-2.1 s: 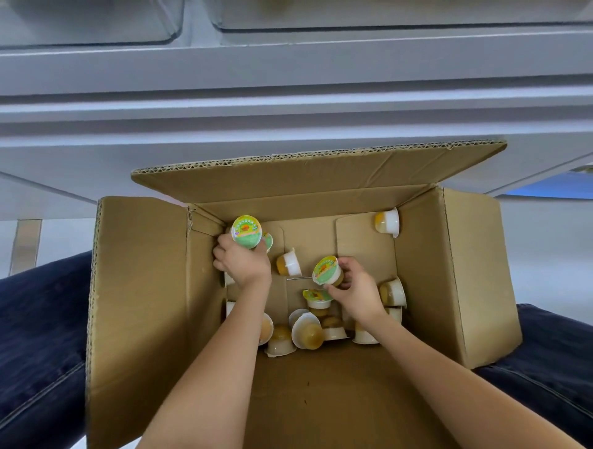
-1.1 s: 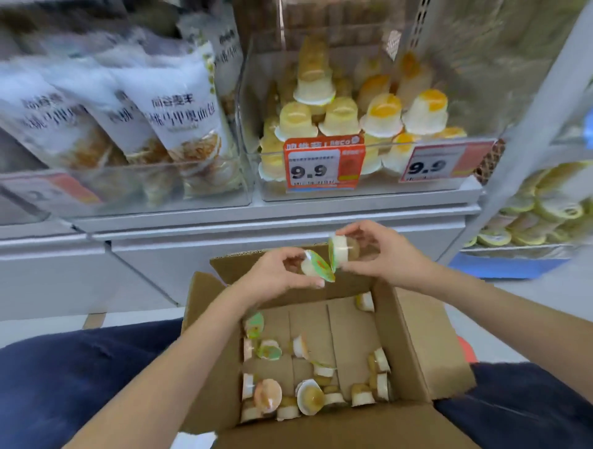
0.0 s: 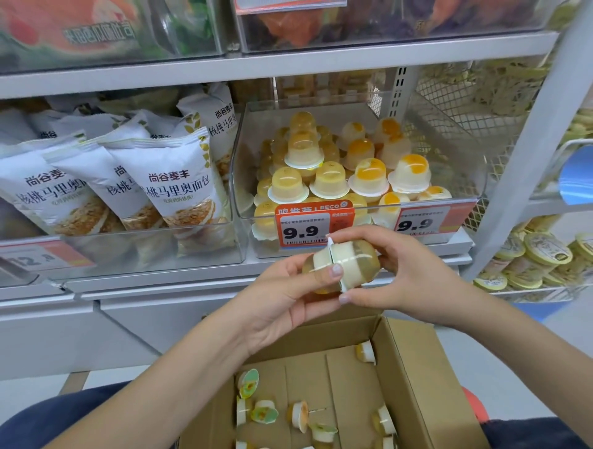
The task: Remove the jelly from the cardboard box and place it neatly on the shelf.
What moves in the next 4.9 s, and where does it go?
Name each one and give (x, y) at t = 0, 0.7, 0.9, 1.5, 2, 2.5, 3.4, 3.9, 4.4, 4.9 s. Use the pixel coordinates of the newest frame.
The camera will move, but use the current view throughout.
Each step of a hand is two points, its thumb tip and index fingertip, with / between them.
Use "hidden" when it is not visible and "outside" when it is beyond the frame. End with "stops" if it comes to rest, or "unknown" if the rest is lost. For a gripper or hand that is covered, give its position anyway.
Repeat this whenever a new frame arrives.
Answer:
yellow jelly cup with green lid: (357, 262) (368, 103) (349, 112) (344, 125) stops
yellow jelly cup with green lid: (264, 412) (264, 412) (264, 412) (264, 412) (264, 412) (269, 420) (288, 350) (313, 285) (329, 251) (324, 250)
yellow jelly cup with green lid: (323, 432) (323, 432) (323, 432) (323, 432) (323, 432) (324, 431) (331, 370) (350, 286) (368, 240) (364, 240)
left hand: (350, 273)/(353, 260) (275, 258)/(286, 232) (275, 262)/(287, 231) (271, 271)/(281, 240) (274, 384)/(281, 365) (253, 420)/(267, 394) (281, 339)/(296, 338) (335, 264)/(347, 268) (360, 236)/(375, 229) (349, 235)/(365, 229)
right hand: (334, 296)/(326, 238) (340, 121)/(359, 92) (335, 136)/(340, 98) (355, 139)/(353, 103) (363, 388)/(343, 376) (329, 439)/(319, 410) (320, 386)/(324, 341) (334, 309)/(336, 241) (344, 272)/(344, 219) (339, 273)/(339, 215)

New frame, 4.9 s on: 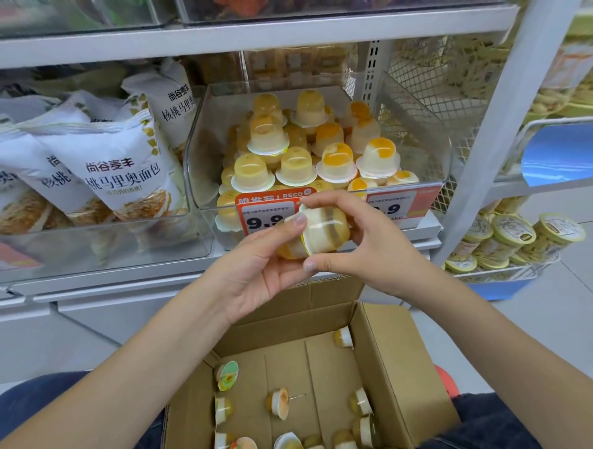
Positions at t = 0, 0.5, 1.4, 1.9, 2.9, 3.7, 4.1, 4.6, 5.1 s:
yellow jelly cup with green lid: (294, 240) (294, 183) hidden hidden hidden hidden hidden hidden hidden
yellow jelly cup with green lid: (326, 229) (329, 177) (314, 129) stops
orange and white jelly cup: (244, 443) (244, 443) (244, 443) (244, 443) outside (275, 338) (279, 280) (270, 277) (287, 293)
orange and white jelly cup: (278, 403) (278, 403) (278, 403) (278, 403) (275, 404) (308, 316) (310, 262) (298, 258) (315, 271)
left hand: (308, 224)/(324, 217) (288, 233)/(285, 230) (250, 260)/(249, 235) (239, 329)/(245, 315) outside/(252, 431) (283, 355)/(284, 305) (313, 297)/(303, 254) (312, 291)/(292, 237) (315, 304)/(301, 237)
right hand: (299, 264)/(299, 203) (295, 197)/(308, 153) (309, 157)/(313, 106) (347, 303)/(335, 287) (282, 409)/(274, 386) (300, 307)/(306, 309) (299, 270)/(306, 253) (285, 268)/(297, 251) (290, 291)/(295, 265)

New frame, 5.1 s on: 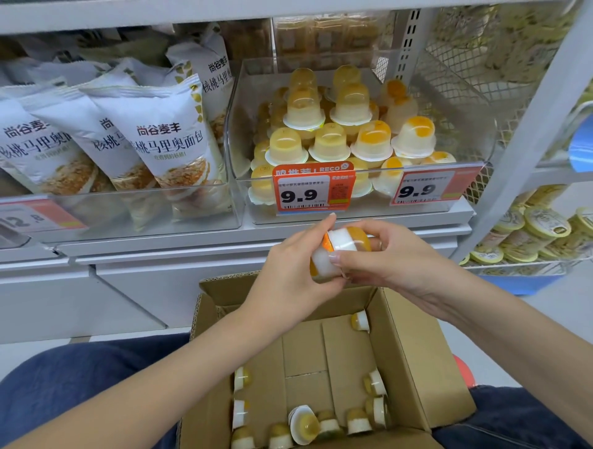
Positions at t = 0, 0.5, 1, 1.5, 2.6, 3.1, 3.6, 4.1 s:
orange and white jelly cup: (323, 262) (354, 170) (387, 49) hidden hidden hidden hidden hidden
orange and white jelly cup: (350, 243) (396, 164) (407, 30) (380, 69) hidden hidden hidden hidden
orange and white jelly cup: (241, 413) (241, 413) (241, 413) (241, 413) (241, 413) (252, 394) (262, 376) (271, 359)
orange and white jelly cup: (359, 320) (359, 320) (359, 320) (359, 320) (359, 320) (359, 320) (352, 327) (344, 335)
yellow jelly cup with green lid: hidden hidden hidden hidden hidden (306, 383) (315, 353) (315, 353)
left hand: (347, 277)/(336, 211) (328, 236)/(315, 184) (311, 225)/(313, 186) (317, 229)/(317, 183) (250, 372)/(265, 353) (244, 412)/(247, 382) (243, 421)/(252, 397) (274, 353)/(268, 341)
right hand: (325, 261)/(328, 238) (364, 183)/(374, 157) (386, 66)/(405, 41) (372, 103)/(371, 64) (358, 381)/(341, 366) (300, 399)/(301, 382) (351, 325)/(343, 312) (337, 331)/(348, 323)

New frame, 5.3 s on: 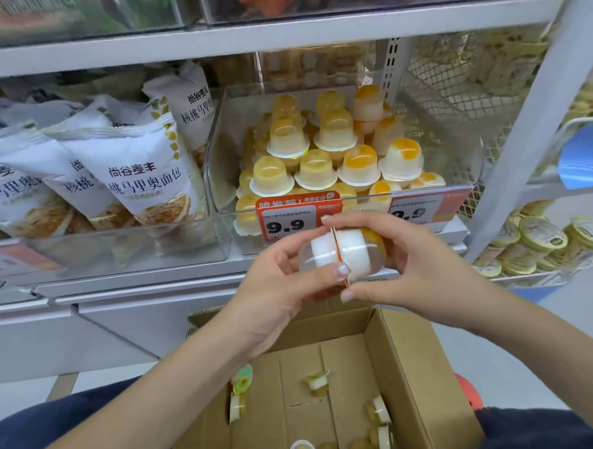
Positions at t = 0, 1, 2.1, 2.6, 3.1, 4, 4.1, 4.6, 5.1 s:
orange and white jelly cup: (320, 255) (388, 106) (376, 145) hidden hidden hidden hidden hidden hidden
orange and white jelly cup: (359, 254) (413, 90) (379, 125) stops
yellow jelly cup with green lid: outside outside outside outside outside (287, 288) (290, 274) (299, 279) (341, 185)
yellow jelly cup with green lid: (378, 410) (378, 410) (378, 410) hidden hidden (314, 263) (318, 258) (339, 269) (386, 183)
left hand: (348, 274)/(344, 230) (296, 244)/(280, 231) (281, 304)/(273, 291) outside/(298, 430) outside/(304, 434) (283, 242)/(332, 253) (284, 230)/(332, 239) (330, 290)/(351, 263) (300, 255)/(293, 244)
right hand: (339, 297)/(322, 222) (378, 112)/(409, 75) (392, 231)/(395, 217) (381, 413)/(354, 388) (380, 411)/(361, 390) (317, 282)/(312, 228) (319, 281)/(306, 223) (314, 309)/(304, 230) (344, 188)/(366, 156)

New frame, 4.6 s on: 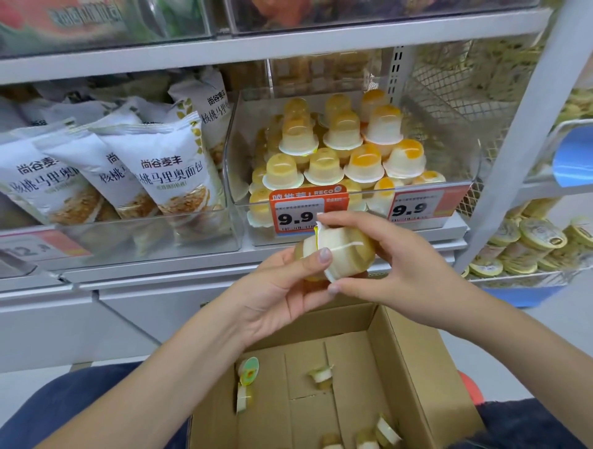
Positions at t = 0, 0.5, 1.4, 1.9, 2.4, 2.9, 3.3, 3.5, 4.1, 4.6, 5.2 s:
yellow jelly cup with green lid: (312, 256) (349, 177) hidden hidden hidden hidden hidden hidden hidden hidden hidden
yellow jelly cup with green lid: (347, 251) (389, 175) (315, 93) (320, 98) stops
yellow jelly cup with green lid: (245, 397) (245, 397) (245, 397) (245, 397) hidden hidden hidden hidden (317, 310) (308, 273) (311, 270)
yellow jelly cup with green lid: (322, 376) (322, 376) (322, 376) (322, 376) (322, 376) (321, 373) (315, 379) (319, 377) (352, 298) (335, 266) (344, 260)
left hand: (340, 261)/(358, 247) (310, 242)/(304, 233) (274, 239)/(277, 218) (273, 250)/(275, 230) (260, 364)/(273, 354) (249, 415)/(258, 384) (247, 419)/(252, 399) (252, 402)/(260, 379) (324, 291)/(331, 297) (331, 266)/(336, 261) (332, 265)/(341, 259)
right hand: (324, 287)/(316, 216) (352, 180)/(372, 153) (299, 116)/(320, 78) (328, 130)/(340, 91) (339, 368)/(325, 345) (322, 384)/(327, 359) (307, 388)/(321, 366) (313, 387)/(322, 362) (337, 320)/(338, 274) (325, 293)/(315, 247) (321, 290)/(315, 237)

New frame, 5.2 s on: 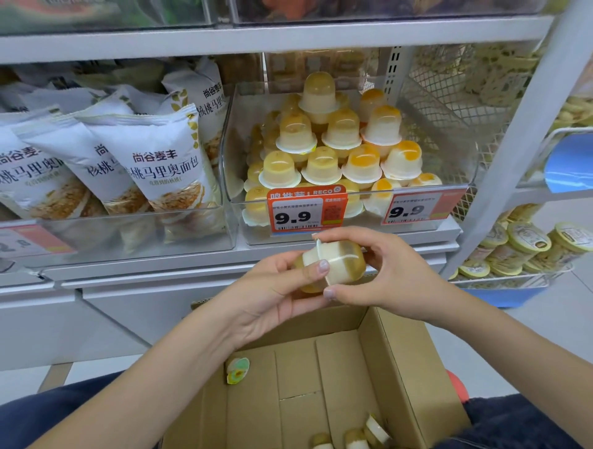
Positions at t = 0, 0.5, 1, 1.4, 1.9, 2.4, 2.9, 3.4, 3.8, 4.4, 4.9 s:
yellow jelly cup with green lid: (309, 271) (382, 97) hidden hidden hidden hidden hidden hidden hidden hidden hidden
yellow jelly cup with green lid: (342, 261) (427, 123) (386, 77) (363, 85) (361, 95) stops
yellow jelly cup with green lid: outside outside outside outside outside outside outside outside (302, 374) (299, 213) (261, 185)
yellow jelly cup with green lid: (375, 431) (375, 431) (375, 431) (375, 431) (375, 431) (375, 431) (371, 432) (356, 395) (342, 363) (363, 221) (324, 140)
left hand: (333, 268)/(340, 260) (300, 243)/(288, 222) (298, 241)/(287, 218) (297, 243)/(287, 217) (292, 248)/(284, 219) (283, 347)/(285, 328) outside/(288, 445) outside (307, 353)/(311, 359) (303, 216)/(301, 196) (266, 178)/(275, 158)
right hand: (320, 292)/(314, 238) (404, 122)/(402, 118) (359, 84)/(389, 58) (345, 104)/(364, 63) (360, 105)/(380, 74) (341, 330)/(333, 308) (371, 417)/(357, 407) (378, 431)/(360, 417) (335, 364)/(343, 351) (359, 192)/(337, 202) (316, 131)/(321, 106)

